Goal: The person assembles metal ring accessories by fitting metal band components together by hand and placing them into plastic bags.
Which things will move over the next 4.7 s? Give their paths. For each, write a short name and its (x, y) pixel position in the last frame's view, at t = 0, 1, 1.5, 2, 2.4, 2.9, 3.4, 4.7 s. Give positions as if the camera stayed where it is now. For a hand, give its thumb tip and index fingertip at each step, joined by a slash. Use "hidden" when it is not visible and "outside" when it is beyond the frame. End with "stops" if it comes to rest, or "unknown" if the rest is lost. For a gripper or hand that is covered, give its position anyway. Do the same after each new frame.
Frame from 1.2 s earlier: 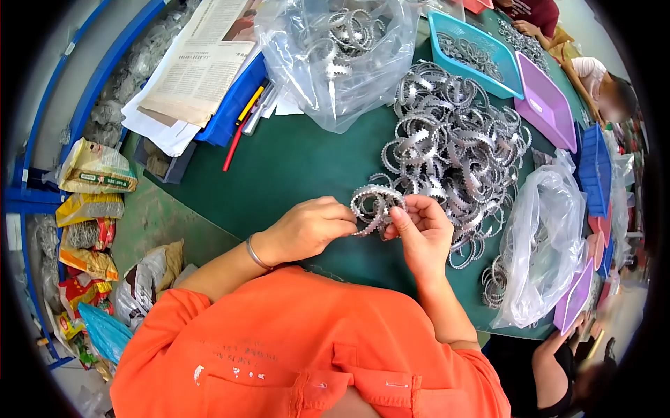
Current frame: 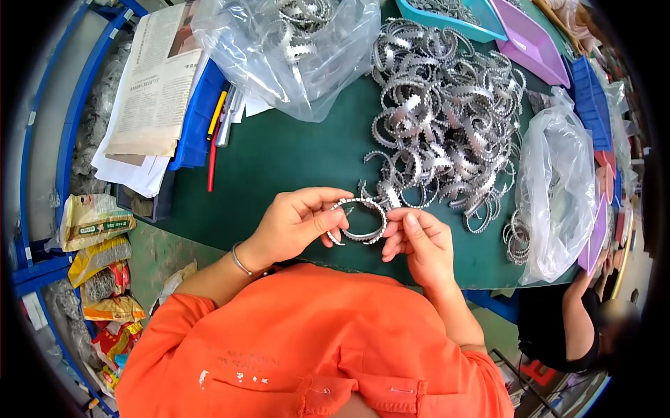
serrated metal ring band: (358, 220) (370, 229) (372, 231) (373, 231) (370, 233) (370, 220) (372, 232) (367, 227)
left hand: (338, 212)/(350, 196) (346, 241)/(360, 202) (344, 249)/(361, 204) (345, 250)/(362, 207) (345, 253)/(353, 230) (360, 254)/(351, 246) (335, 221)/(352, 209) (335, 226)/(348, 210)
right hand: (411, 214)/(389, 214) (399, 234)/(391, 223) (405, 227)/(389, 226) (401, 233)/(391, 221) (394, 241)/(392, 220) (377, 244)/(378, 233) (410, 235)/(398, 239) (399, 224)/(384, 224)

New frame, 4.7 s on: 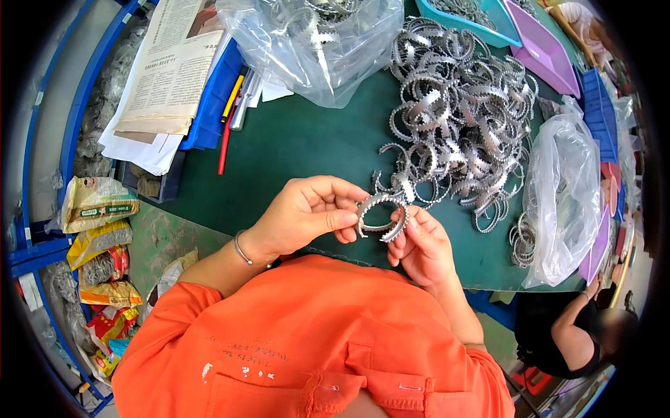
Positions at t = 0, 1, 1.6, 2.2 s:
right hand: (413, 216)/(398, 215) (387, 250)/(415, 217) (400, 228)/(405, 206) (406, 230)/(413, 210)

